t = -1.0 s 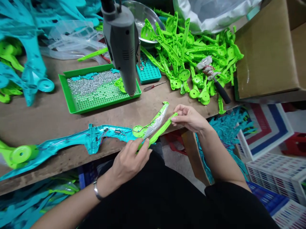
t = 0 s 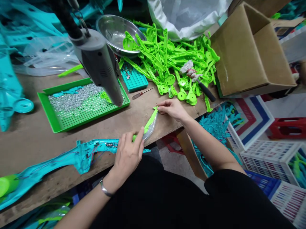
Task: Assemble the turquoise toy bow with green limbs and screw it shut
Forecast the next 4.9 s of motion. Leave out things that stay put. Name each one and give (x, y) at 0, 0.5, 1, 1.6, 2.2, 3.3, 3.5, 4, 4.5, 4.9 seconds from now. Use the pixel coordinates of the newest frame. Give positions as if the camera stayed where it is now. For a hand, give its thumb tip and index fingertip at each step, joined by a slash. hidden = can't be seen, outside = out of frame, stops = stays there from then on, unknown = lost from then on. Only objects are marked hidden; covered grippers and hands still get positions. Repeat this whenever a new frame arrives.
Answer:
turquoise toy bow body: (82, 156) (82, 156) (82, 156) (82, 156) (82, 156) (77, 165) (77, 169) (56, 171) (29, 178) (38, 172)
green limb cover with round hub: (150, 122) (151, 120) (151, 120) (146, 131) (142, 134) (141, 144) (145, 142) (140, 130) (139, 123) (139, 122)
left hand: (142, 140)/(144, 127) (145, 143)/(145, 128) (144, 143)/(147, 127) (149, 153)/(145, 128) (140, 161)/(142, 154) (125, 162)/(133, 154) (127, 162)/(134, 155) (117, 151)/(119, 142) (113, 147)/(114, 138) (118, 146)/(119, 138)
right hand: (155, 109)/(156, 106) (152, 111)/(157, 107) (151, 112)/(158, 107) (140, 109)/(136, 110) (141, 110)/(138, 111) (148, 132)/(145, 130) (156, 124)/(153, 119) (160, 121)/(158, 118) (161, 121)/(160, 115) (161, 122)/(160, 116)

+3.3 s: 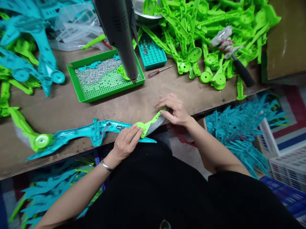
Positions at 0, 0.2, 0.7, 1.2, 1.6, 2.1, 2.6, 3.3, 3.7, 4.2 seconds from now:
turquoise toy bow body: (97, 132) (96, 133) (80, 130) (63, 132) (69, 129) (96, 122) stops
green limb cover with round hub: (152, 122) (156, 120) (152, 104) (151, 98) (152, 97) (154, 103) (145, 106) (135, 112) (139, 109) (142, 107)
small red-handled screwdriver: (159, 71) (159, 71) (159, 71) (159, 71) (159, 71) (159, 71) (158, 80) (120, 132) (123, 131) hidden
left hand: (136, 137)/(144, 131) (137, 136)/(144, 130) (129, 124)/(130, 114) (125, 119)/(126, 108) (130, 119)/(131, 109) (135, 126)/(143, 116) (121, 131)/(119, 126) (111, 141)/(112, 134) (116, 139)/(119, 132) (128, 130)/(129, 131)
right hand: (160, 112)/(158, 110) (170, 103)/(167, 99) (175, 101)/(173, 97) (176, 101)/(176, 94) (176, 101)/(176, 95) (166, 78)/(161, 77) (162, 80)/(157, 80) (136, 104)/(132, 103) (129, 111)/(128, 110) (127, 114)/(134, 114)

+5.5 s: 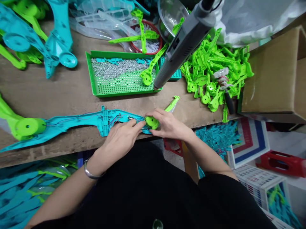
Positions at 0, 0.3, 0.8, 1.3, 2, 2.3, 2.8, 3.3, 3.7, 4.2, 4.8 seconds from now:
green limb cover with round hub: (161, 115) (161, 116) (199, 104) (192, 91) (199, 92) stops
small red-handled screwdriver: hidden hidden hidden hidden (166, 113) (160, 114) (159, 112) stops
left hand: (140, 128)/(144, 123) (138, 130)/(145, 125) (139, 129)/(147, 123) (136, 132)/(144, 124) (152, 129)/(152, 125) (151, 123)/(148, 122) (150, 123)/(148, 124) (154, 122)/(152, 119) (151, 123)/(152, 119) (153, 119)/(153, 119) (154, 120)/(153, 119)
right hand: (150, 130)/(145, 117) (152, 131)/(145, 117) (186, 115)/(199, 83) (183, 114)/(178, 105) (174, 113)/(164, 112) (164, 113)/(159, 114) (162, 114)/(158, 115) (162, 114)/(161, 115) stops

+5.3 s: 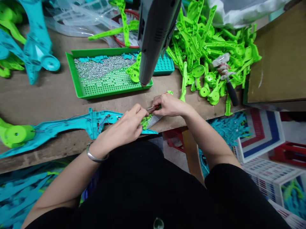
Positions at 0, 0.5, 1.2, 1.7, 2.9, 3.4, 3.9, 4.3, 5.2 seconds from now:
small red-handled screwdriver: (152, 109) (151, 110) (151, 110) (151, 111) (148, 115) (149, 117) (145, 131) (142, 133) (138, 133)
left hand: (140, 123)/(147, 120) (142, 122)/(144, 119) (143, 115)/(141, 118) (143, 116)/(141, 120) (135, 117)/(135, 121) (129, 118)/(129, 121) (129, 118)/(129, 123) (129, 119)/(129, 123) (123, 119)/(124, 121)
right hand: (154, 112)/(154, 113) (154, 112)/(154, 113) (154, 112)/(154, 113) (150, 114)/(149, 114) (151, 115)/(145, 118) (152, 115)/(143, 118) (147, 124)/(141, 124) (144, 125)/(140, 124) (139, 126)/(132, 120)

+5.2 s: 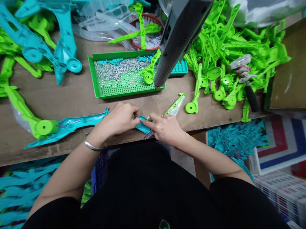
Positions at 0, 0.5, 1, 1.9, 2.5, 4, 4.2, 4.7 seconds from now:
green limb cover with round hub: (197, 92) (197, 92) (197, 92) (197, 92) (199, 88) (177, 107) stops
small red-handled screwdriver: (150, 134) (149, 134) (149, 134) (162, 95) (163, 92) stops
left hand: (136, 119)/(136, 121) (136, 119)/(137, 120) (137, 118)/(137, 118) (137, 115)/(139, 112) (139, 109)/(141, 109) (163, 123)/(166, 112) (164, 124)/(166, 111) (164, 127)/(169, 112)
right hand: (150, 127)/(144, 121) (150, 126)/(143, 121) (150, 126)/(143, 121) (170, 99)/(164, 99) (196, 83)/(201, 78) (183, 94)/(184, 94) (181, 94)/(183, 94) (179, 95)/(184, 94)

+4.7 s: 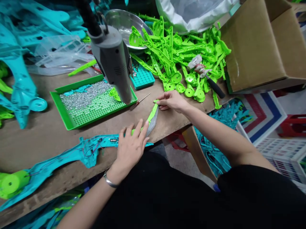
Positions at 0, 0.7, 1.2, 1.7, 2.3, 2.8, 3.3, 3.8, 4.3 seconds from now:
green limb cover with round hub: (151, 116) (150, 116) (144, 125) (119, 132) stops
grey hanging electric screwdriver: (113, 64) (113, 64) (113, 64) (111, 66) (83, 72) (86, 76) (82, 73) (111, 105) (137, 134)
left hand: (147, 137)/(147, 122) (153, 146)/(148, 122) (151, 148)/(145, 124) (133, 146)/(133, 137) (127, 148)/(132, 137) (126, 147)/(132, 137) (129, 144)/(133, 136) (132, 144)/(133, 138) (131, 144)/(135, 139)
right hand: (153, 103)/(157, 101) (156, 99)/(154, 96) (148, 104)/(144, 102) (106, 97)/(111, 73) (68, 87)/(77, 81) (73, 88)/(81, 82) (69, 88)/(78, 81) unknown

